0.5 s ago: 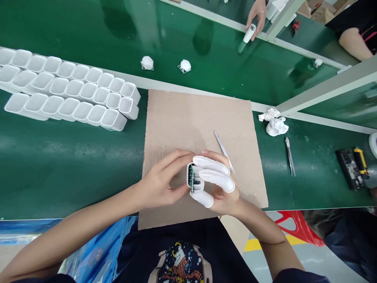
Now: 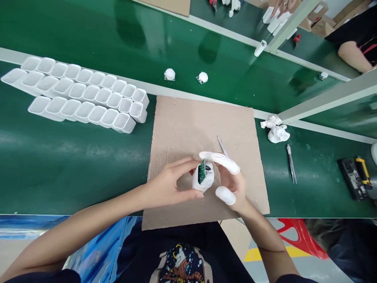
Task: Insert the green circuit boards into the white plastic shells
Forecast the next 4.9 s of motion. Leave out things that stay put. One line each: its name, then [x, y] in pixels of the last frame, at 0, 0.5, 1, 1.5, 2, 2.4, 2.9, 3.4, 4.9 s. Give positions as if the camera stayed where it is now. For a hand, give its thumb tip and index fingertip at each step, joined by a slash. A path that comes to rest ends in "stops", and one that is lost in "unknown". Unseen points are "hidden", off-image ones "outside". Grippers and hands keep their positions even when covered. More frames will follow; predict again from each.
white plastic shell: [201, 179] [201, 188] [200, 191] [201, 189] [200, 181] [202, 189] [193, 168] [196, 167] [193, 171]
green circuit board with white top: [203, 171] [205, 158] [201, 156] stops
green circuit board with white top: [202, 78] [202, 78] [223, 79] [190, 142] stops
green circuit board with white top: [170, 75] [170, 75] [170, 75] [183, 98] [193, 117] [189, 122] hidden hidden [196, 164]
left hand: [205, 196]/[207, 170] [197, 202]/[208, 178] [196, 208]/[209, 181] [197, 207]/[209, 180] [197, 196]/[206, 174] [199, 202]/[210, 181] [186, 175]/[199, 154] [193, 174]/[204, 155] [193, 174]/[208, 155]
right hand: [211, 193]/[209, 159] [204, 160]/[200, 153] [216, 79]/[220, 75] [198, 107]/[195, 91] [196, 118]/[207, 120] [204, 130]/[194, 126] [216, 150]/[216, 126] [217, 170]/[219, 147] [196, 183]/[198, 166]

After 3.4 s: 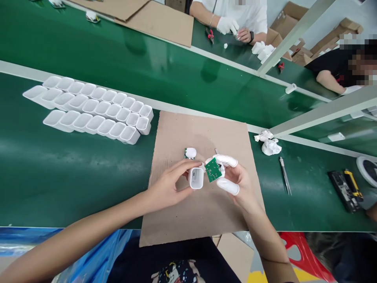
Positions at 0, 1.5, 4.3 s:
white plastic shell: [196, 178] [197, 175] [241, 206]
green circuit board with white top: hidden [202, 171] [214, 185]
left hand: [194, 185]/[204, 166] [194, 184]/[208, 166] [189, 179]/[193, 171]
right hand: [216, 180]/[217, 159] [197, 192]/[200, 176] [188, 186]/[192, 161]

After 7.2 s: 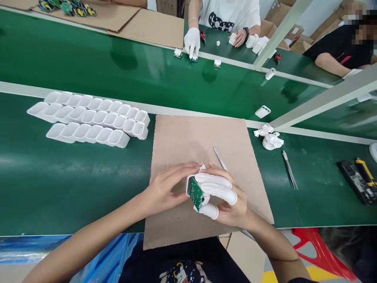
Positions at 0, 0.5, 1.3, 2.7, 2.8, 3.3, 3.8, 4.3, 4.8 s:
white plastic shell: [191, 186] [195, 182] [202, 178] [195, 176] [198, 176] [201, 177] [207, 173] [200, 171] [203, 177]
green circuit board with white top: [197, 194] [196, 188] [196, 185] [197, 181] [198, 182] [198, 183] [195, 178] stops
left hand: [194, 188]/[203, 170] [196, 189]/[204, 170] [194, 185]/[202, 168] [195, 183]/[201, 168] [197, 185]/[202, 168] [194, 186]/[199, 171] [196, 181]/[201, 165] [194, 181]/[197, 164] [192, 179]/[197, 165]
right hand: [197, 205]/[199, 187] [197, 199]/[200, 178] [194, 197]/[197, 176] [203, 177]/[195, 175] [203, 176]/[196, 175] [203, 176]/[200, 182] [210, 179]/[203, 174] [199, 186]/[193, 174] [197, 193]/[196, 172]

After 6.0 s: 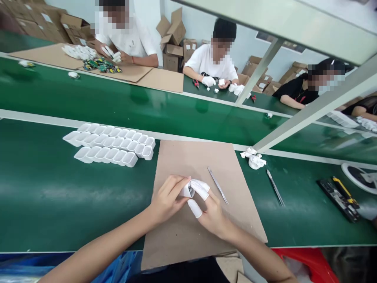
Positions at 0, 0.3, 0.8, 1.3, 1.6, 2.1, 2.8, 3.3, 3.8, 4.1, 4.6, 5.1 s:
white plastic shell: [187, 190] [189, 188] [207, 129] [275, 145] stops
white plastic shell: [130, 160] [130, 160] [127, 162] [162, 195] [173, 204] [175, 207] stops
green circuit board with white top: [196, 184] [196, 184] [196, 184] [196, 184] [197, 183] [198, 180] [195, 190] [195, 194] [193, 193] [195, 199] [196, 202] [194, 192]
left hand: [187, 191]/[193, 176] [186, 189]/[196, 177] [118, 168]/[127, 164] [159, 201]/[163, 200] [171, 215]/[178, 200] [194, 178]/[195, 189] [195, 182]/[192, 194] [196, 192]/[195, 200] [192, 189]/[196, 197] [194, 196]/[194, 205] [198, 200]/[198, 207] [195, 189]/[200, 197]
right hand: [193, 199]/[191, 183] [186, 192]/[189, 183] [202, 124]/[206, 121] [196, 181]/[202, 185] [196, 190]/[196, 191] [199, 189]/[197, 174] [194, 193]/[196, 178] [193, 203]/[194, 184] [198, 208]/[196, 176] [196, 210]/[193, 191] [192, 214]/[193, 190] [193, 207]/[201, 180]

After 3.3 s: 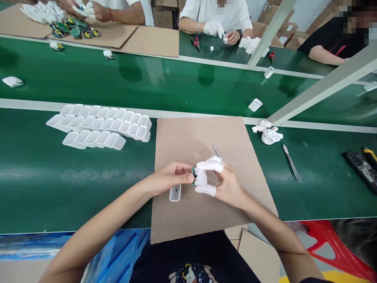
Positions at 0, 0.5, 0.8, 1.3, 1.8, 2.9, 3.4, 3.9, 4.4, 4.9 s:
white plastic shell: [175, 193] [175, 193] [175, 193] [175, 193] [175, 193] [184, 164] [193, 170] [196, 178] stops
green circuit board with white top: [199, 176] [197, 174] [199, 181] [200, 183] [198, 173] [209, 160] [210, 155] [204, 179] [201, 182] [200, 178]
left hand: [198, 177]/[198, 184] [193, 173]/[200, 181] [195, 181]/[198, 189] [200, 187]/[202, 191] [197, 173]/[203, 181] [198, 172]/[184, 162] [196, 179]/[199, 160] [201, 181]/[203, 166] [199, 182]/[203, 167] [196, 182]/[200, 166]
right hand: [195, 187]/[196, 167] [201, 194]/[198, 158] [199, 198]/[195, 175] [195, 200]/[195, 174] [196, 192]/[203, 164] [201, 167]/[203, 155] [207, 166]/[209, 147] [201, 187]/[203, 166] [197, 194]/[203, 168] [195, 199]/[202, 161]

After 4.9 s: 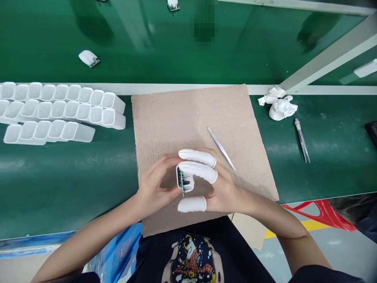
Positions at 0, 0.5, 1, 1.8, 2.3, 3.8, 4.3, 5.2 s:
white plastic shell: [184, 176] [183, 173] [181, 172] [186, 171] [184, 172] [235, 65] stops
white plastic shell: [112, 119] [112, 119] [112, 119] [112, 119] [112, 119] [111, 122] [173, 174] [164, 163]
green circuit board with white top: [185, 181] [183, 175] [181, 171] [188, 171] [185, 172] hidden hidden hidden
green circuit board with white top: [89, 58] [89, 58] [89, 58] [89, 58] [89, 58] [197, 63] [151, 198] [152, 191]
left hand: [184, 178]/[187, 161] [184, 170]/[190, 161] [187, 173]/[188, 154] [185, 169]/[188, 159] [186, 169]/[188, 160] [100, 129]/[112, 129] [169, 184]/[175, 183] [174, 176]/[177, 147]
right hand: [178, 208]/[180, 165] [178, 194]/[179, 153] [185, 181]/[179, 158] [196, 166]/[188, 170] [194, 170]/[186, 172] [185, 59]/[190, 54] [179, 184]/[174, 160] [188, 178]/[185, 157]

